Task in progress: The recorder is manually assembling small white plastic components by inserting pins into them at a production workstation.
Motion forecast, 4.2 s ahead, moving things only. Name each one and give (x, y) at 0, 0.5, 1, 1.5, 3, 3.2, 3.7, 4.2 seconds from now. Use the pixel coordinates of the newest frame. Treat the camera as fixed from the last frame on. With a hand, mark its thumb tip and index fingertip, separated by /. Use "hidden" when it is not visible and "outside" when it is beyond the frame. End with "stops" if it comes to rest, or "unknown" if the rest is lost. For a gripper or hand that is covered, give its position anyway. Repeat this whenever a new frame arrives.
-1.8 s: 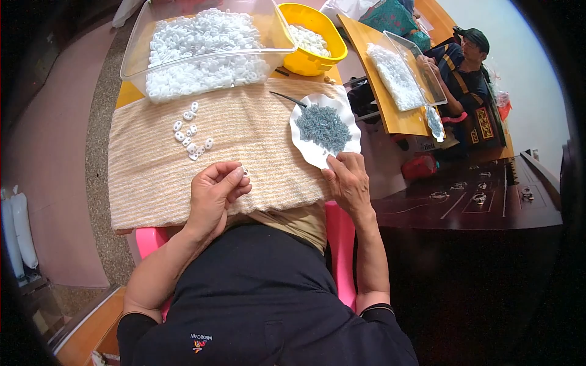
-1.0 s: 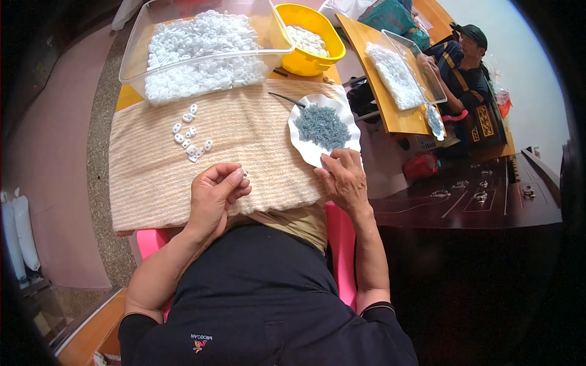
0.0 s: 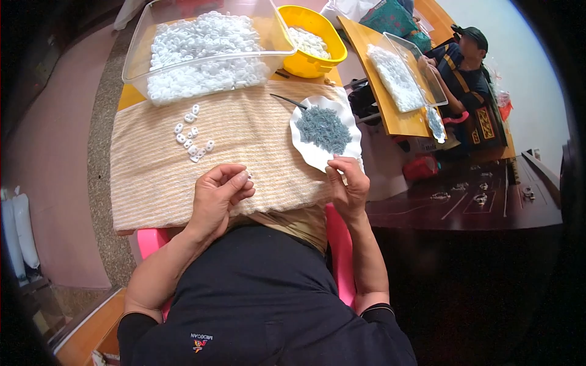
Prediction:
small white plastic insert: (249, 177) (270, 194) (267, 198) hidden hidden hidden (266, 202) (265, 197)
left hand: (242, 175)/(243, 169) (262, 191)/(268, 187) (262, 189)/(267, 191) (264, 194)/(263, 190) (265, 191)/(265, 193) (266, 193)/(267, 197) (265, 191)/(267, 198) (262, 186)/(265, 189)
right hand: (328, 169)/(330, 166) (280, 184)/(278, 181) (272, 192)/(268, 185) (273, 190)/(269, 197) (272, 193)/(274, 190) (276, 195)/(277, 191) (321, 158)/(321, 153) (271, 191)/(269, 183)

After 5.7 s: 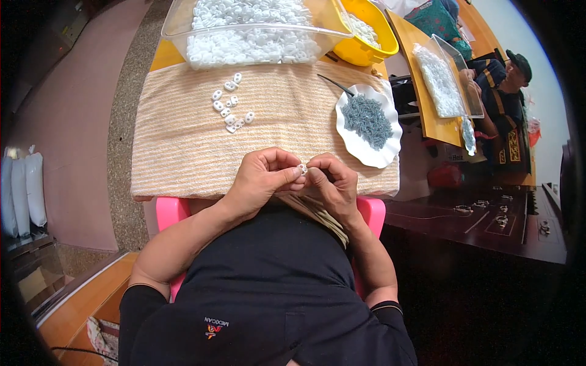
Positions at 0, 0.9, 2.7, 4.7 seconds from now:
small white plastic insert: (302, 168) (301, 171) (292, 155) (290, 148)
tiny gray pin: (304, 167) (303, 168) (296, 153) hidden
left hand: (296, 168)/(298, 164) (297, 171)/(299, 166) (286, 157)/(288, 150) (283, 152)/(285, 145)
right hand: (311, 170)/(309, 170) (307, 172)/(304, 170) (492, 208)/(487, 205) (252, 92)/(240, 79)

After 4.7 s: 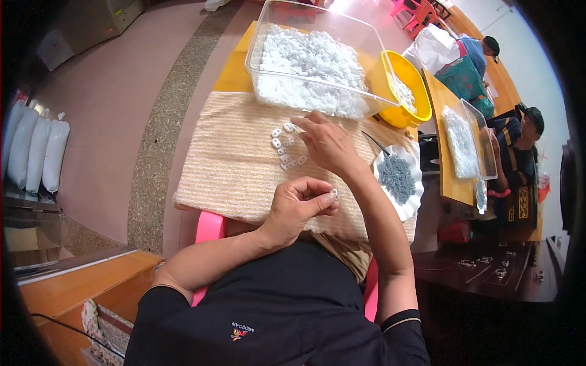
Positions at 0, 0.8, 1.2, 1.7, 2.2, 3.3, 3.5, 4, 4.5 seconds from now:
right hand: (306, 137)/(298, 122) (309, 148)/(308, 141) (310, 150)/(311, 147) (328, 158)/(323, 154) (327, 162)/(320, 152) (337, 194)/(334, 176) (338, 195)/(333, 177) stops

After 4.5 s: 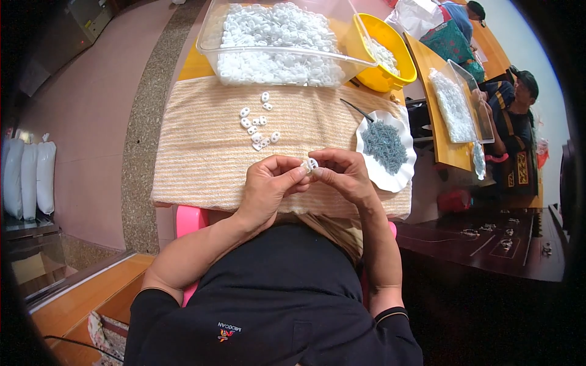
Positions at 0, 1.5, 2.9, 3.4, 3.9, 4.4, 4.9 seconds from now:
small white plastic insert: (267, 106) (267, 106) (267, 106) (267, 106) (267, 106) (267, 106) (284, 134)
left hand: (302, 168)/(302, 165) (306, 173)/(300, 173) (305, 169)/(307, 169) outside unknown
right hand: (317, 173)/(311, 156) (311, 184)/(309, 165) (317, 180)/(318, 158) (375, 146)/(375, 135) (415, 61)/(419, 56) (289, 116)/(285, 108) (279, 114)/(280, 109)

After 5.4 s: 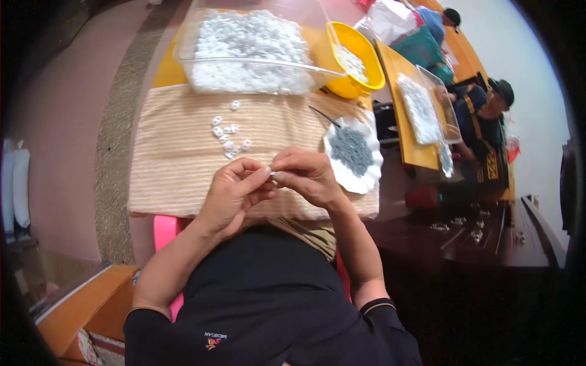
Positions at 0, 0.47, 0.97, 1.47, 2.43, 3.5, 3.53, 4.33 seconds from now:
small white plastic insert: (273, 174) (283, 191) stops
left hand: (263, 169)/(266, 168) (280, 193)/(281, 181) (279, 192)/(280, 183) stops
right hand: (278, 177)/(272, 169) (291, 189)/(284, 181) (341, 165)/(341, 159) (341, 165)/(339, 160) (336, 176)/(338, 170) (341, 191)/(348, 176) (341, 192)/(348, 177) (346, 192)/(352, 178)

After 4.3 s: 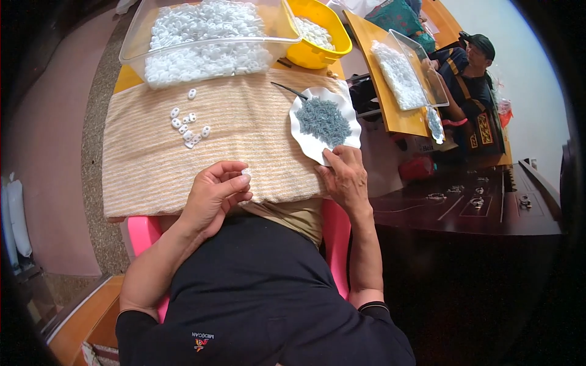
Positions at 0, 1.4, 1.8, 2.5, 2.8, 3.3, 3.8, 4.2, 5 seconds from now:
tiny gray pin: hidden hidden (262, 178) (254, 170) (251, 170) (257, 173) (256, 171) hidden hidden
right hand: (324, 168)/(328, 152) (326, 169)/(327, 166) (268, 177)/(266, 172) (256, 177)/(255, 172) (255, 177)/(253, 170) (261, 173)/(257, 171) stops

